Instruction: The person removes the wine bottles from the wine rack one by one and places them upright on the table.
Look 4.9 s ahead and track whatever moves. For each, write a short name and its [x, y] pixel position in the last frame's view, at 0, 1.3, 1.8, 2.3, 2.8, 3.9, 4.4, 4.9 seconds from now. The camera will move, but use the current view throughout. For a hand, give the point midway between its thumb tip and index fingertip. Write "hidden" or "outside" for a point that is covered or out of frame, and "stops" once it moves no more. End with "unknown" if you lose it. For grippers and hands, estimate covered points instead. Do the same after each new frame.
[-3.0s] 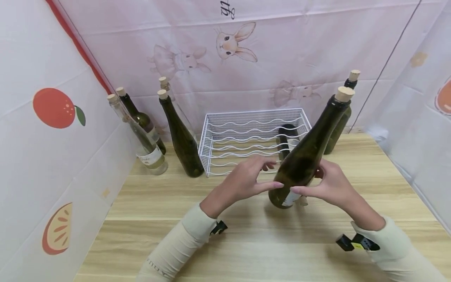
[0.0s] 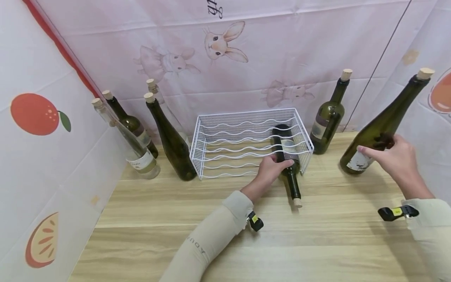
shouldered green bottle with gray label: [288, 155] [288, 155] [287, 154] [286, 154] [286, 155] [284, 162] [281, 164] [278, 167]
right hand: [366, 144] [373, 140] stops

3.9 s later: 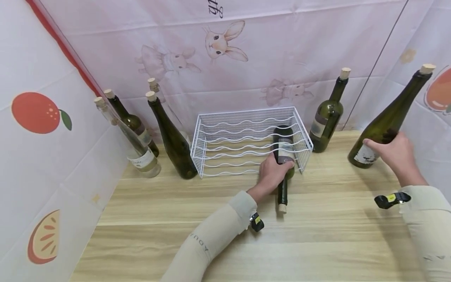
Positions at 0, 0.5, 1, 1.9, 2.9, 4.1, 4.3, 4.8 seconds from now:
shouldered green bottle with gray label: [285, 158] [283, 161] [281, 163] [278, 168] [270, 172] [263, 178] [262, 179] [264, 183]
left hand: [285, 161] [283, 162] [281, 165] [277, 169] [264, 173] [256, 180] [257, 183] [259, 186]
right hand: [371, 138] [373, 139] [374, 139] [380, 142] [335, 149] [282, 174] [276, 177] [268, 181]

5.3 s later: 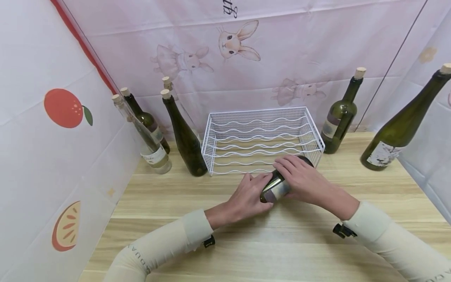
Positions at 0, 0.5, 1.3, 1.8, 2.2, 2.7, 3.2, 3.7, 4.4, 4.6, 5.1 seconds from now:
shouldered green bottle with gray label: [277, 186] [279, 187] [281, 183] [285, 180] [289, 178] [298, 172] [309, 161] [323, 153] [336, 146] [340, 145] [352, 143]
left hand: [270, 187] [270, 190] [273, 187] [276, 184] [276, 184] [277, 188] [266, 182] [252, 166] [236, 147] [233, 143] [226, 137]
right hand: [275, 181] [275, 184] [280, 182] [286, 180] [292, 179] [300, 172] [317, 166] [328, 161] [336, 157] [338, 156] [346, 150]

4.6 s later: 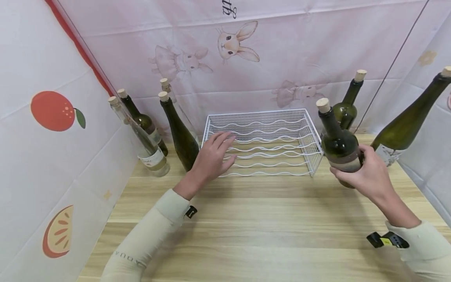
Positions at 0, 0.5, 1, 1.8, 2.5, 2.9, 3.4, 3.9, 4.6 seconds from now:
shouldered green bottle with gray label: [340, 148] [352, 145] [360, 145] [365, 146] stops
left hand: [233, 145] [225, 140] [221, 137] [218, 135] stops
right hand: [339, 159] [346, 153] [345, 151] [350, 148] [350, 149] [351, 150] [351, 150] [354, 152] unknown

